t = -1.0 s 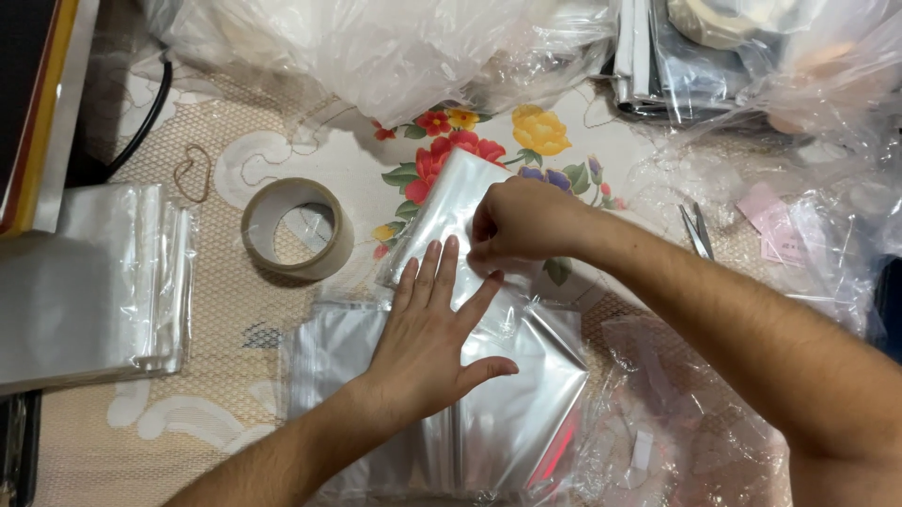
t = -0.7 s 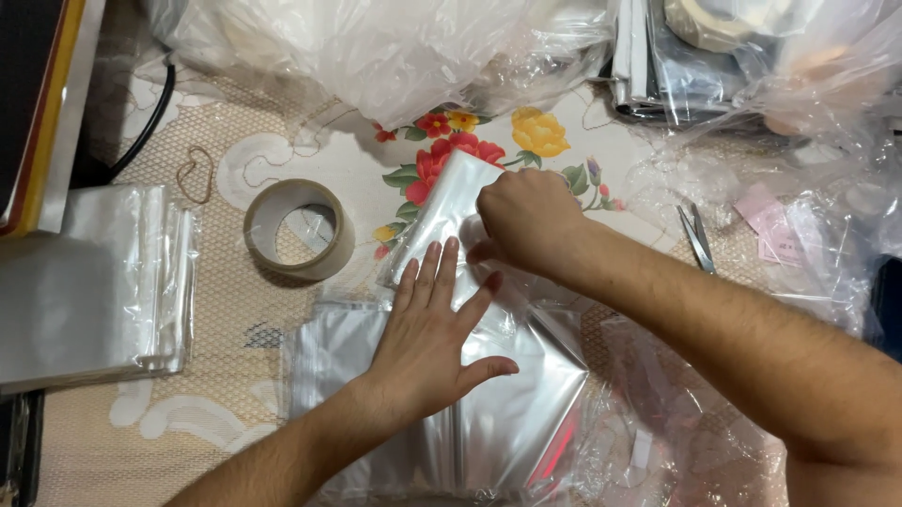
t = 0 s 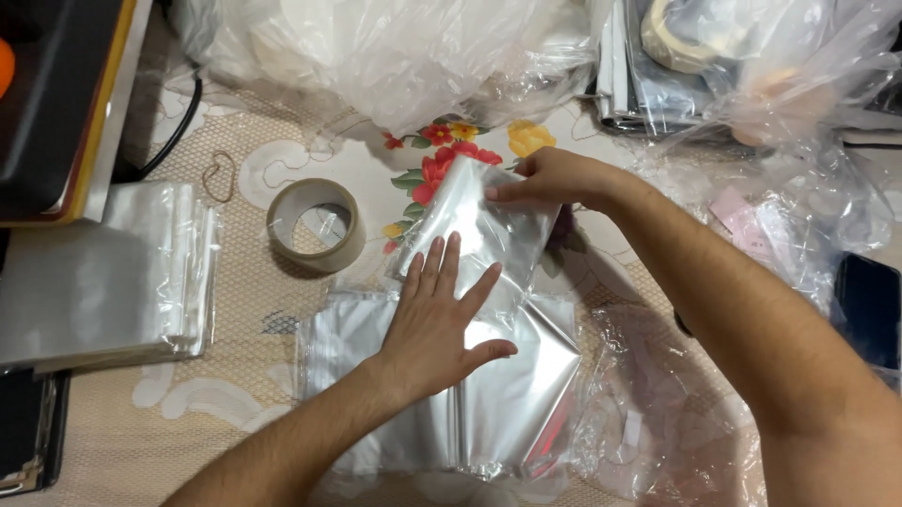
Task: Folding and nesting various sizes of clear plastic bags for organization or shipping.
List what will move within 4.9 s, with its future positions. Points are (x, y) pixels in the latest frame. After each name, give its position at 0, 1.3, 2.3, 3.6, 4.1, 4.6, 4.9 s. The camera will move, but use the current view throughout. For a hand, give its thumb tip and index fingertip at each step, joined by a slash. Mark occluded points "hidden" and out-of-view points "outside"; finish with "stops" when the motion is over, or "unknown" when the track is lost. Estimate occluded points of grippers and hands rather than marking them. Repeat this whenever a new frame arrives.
folded bundle of clear plastic bags: (482, 232) (121, 323) (151, 273) (152, 238) (113, 299) (145, 304) (133, 327)
stack of folded clear bag bundles: (110, 275) (110, 275) (110, 275) (133, 332) (157, 360) (139, 366) (90, 448)
left hand: (522, 349)/(495, 267) (259, 361)/(223, 348) (215, 354)/(189, 355) (46, 272)/(42, 250) (58, 301)/(62, 279) outside/(52, 310) outside/(20, 333)
right hand: (484, 198)/(512, 199) (129, 386)/(104, 387) (188, 326)/(132, 311) (200, 252)/(244, 234) (140, 288)/(166, 288) (110, 326)/(136, 278) (144, 394)/(115, 378)

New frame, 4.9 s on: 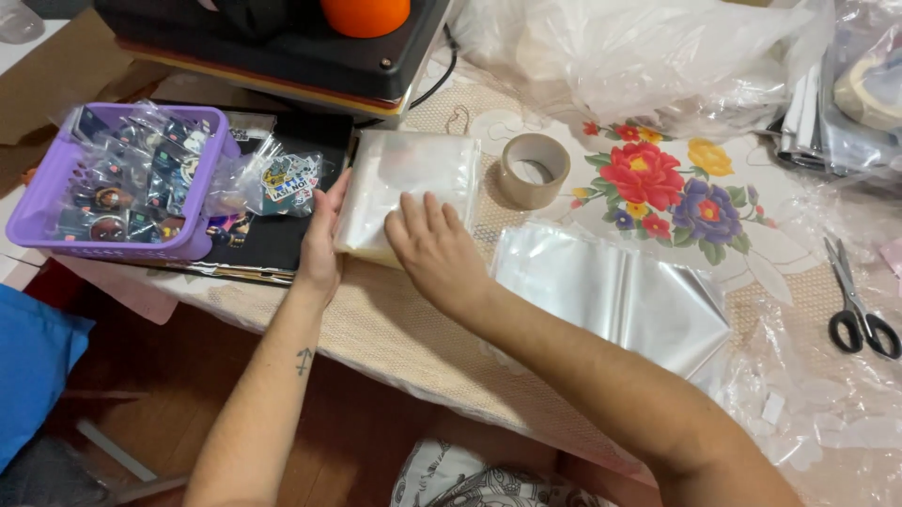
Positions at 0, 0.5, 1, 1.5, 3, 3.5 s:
stack of folded clear bag bundles: (374, 255) (486, 204) stops
crumpled clear plastic wrapper: (803, 394) (803, 394) (803, 394) outside outside outside
left hand: (315, 190)/(356, 167) (348, 210)/(340, 169) (438, 285)/(472, 264) (457, 259)/(456, 255) (676, 365)/(692, 364) (681, 288)/(668, 291)
right hand: (405, 237)/(395, 217) (444, 279)/(475, 203) (835, 321)/outside (818, 431)/(846, 378) (731, 287)/(736, 265) (710, 405)/(709, 371)

